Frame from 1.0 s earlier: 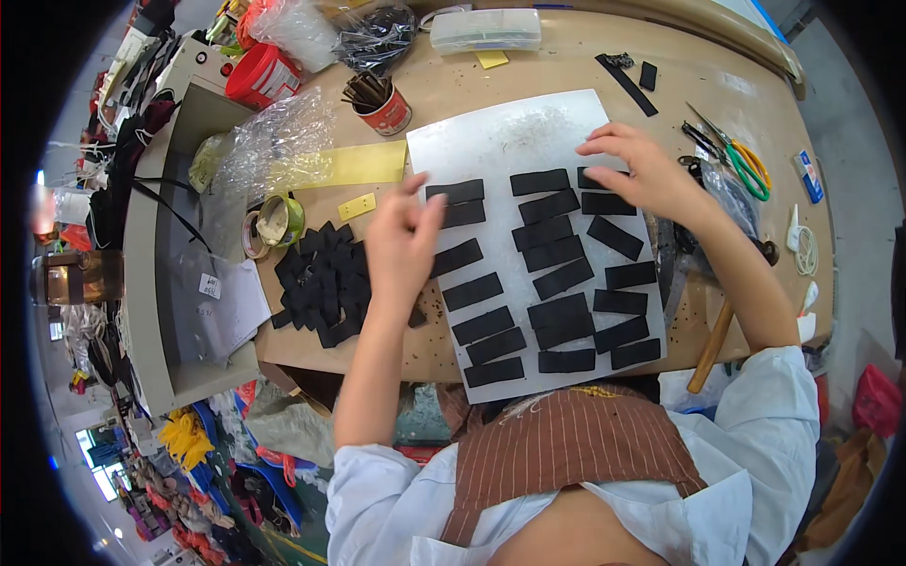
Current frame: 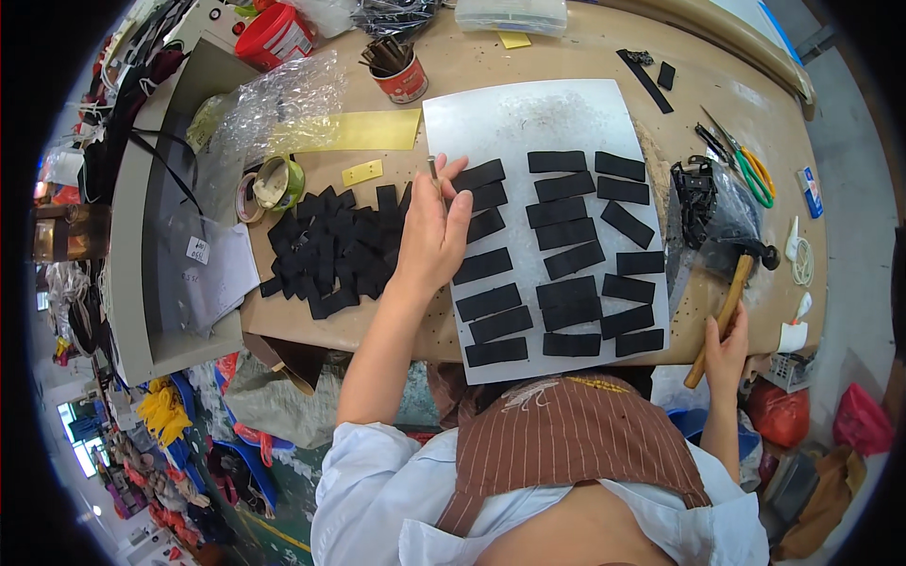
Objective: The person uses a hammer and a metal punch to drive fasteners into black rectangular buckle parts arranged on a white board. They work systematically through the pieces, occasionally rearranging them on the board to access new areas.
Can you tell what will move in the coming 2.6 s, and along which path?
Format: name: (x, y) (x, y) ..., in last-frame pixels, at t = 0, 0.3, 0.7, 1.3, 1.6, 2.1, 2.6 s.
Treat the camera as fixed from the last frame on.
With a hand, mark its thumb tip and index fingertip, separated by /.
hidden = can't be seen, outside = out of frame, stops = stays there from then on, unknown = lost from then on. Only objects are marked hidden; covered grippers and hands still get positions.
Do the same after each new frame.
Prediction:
claw hammer with wooden handle: (735, 294) (797, 286) (602, 156) (541, 177) (542, 178) (478, 89) (534, 57)
thin metal punch: (436, 181) (348, 218) (412, 155) (427, 162) (429, 159) (460, 161) (434, 163)
left hand: (456, 189)/(448, 187) (355, 214)/(361, 201) (429, 164)/(438, 160) (441, 169)/(449, 167) (442, 168)/(450, 166) (455, 175)/(450, 173) (448, 175)/(452, 174)
right hand: (719, 322)/(735, 300) (778, 316)/(776, 301) (632, 194)/(625, 201) (572, 204)/(590, 203) (574, 204)/(587, 203) (552, 122)/(575, 136) (609, 80)/(620, 123)

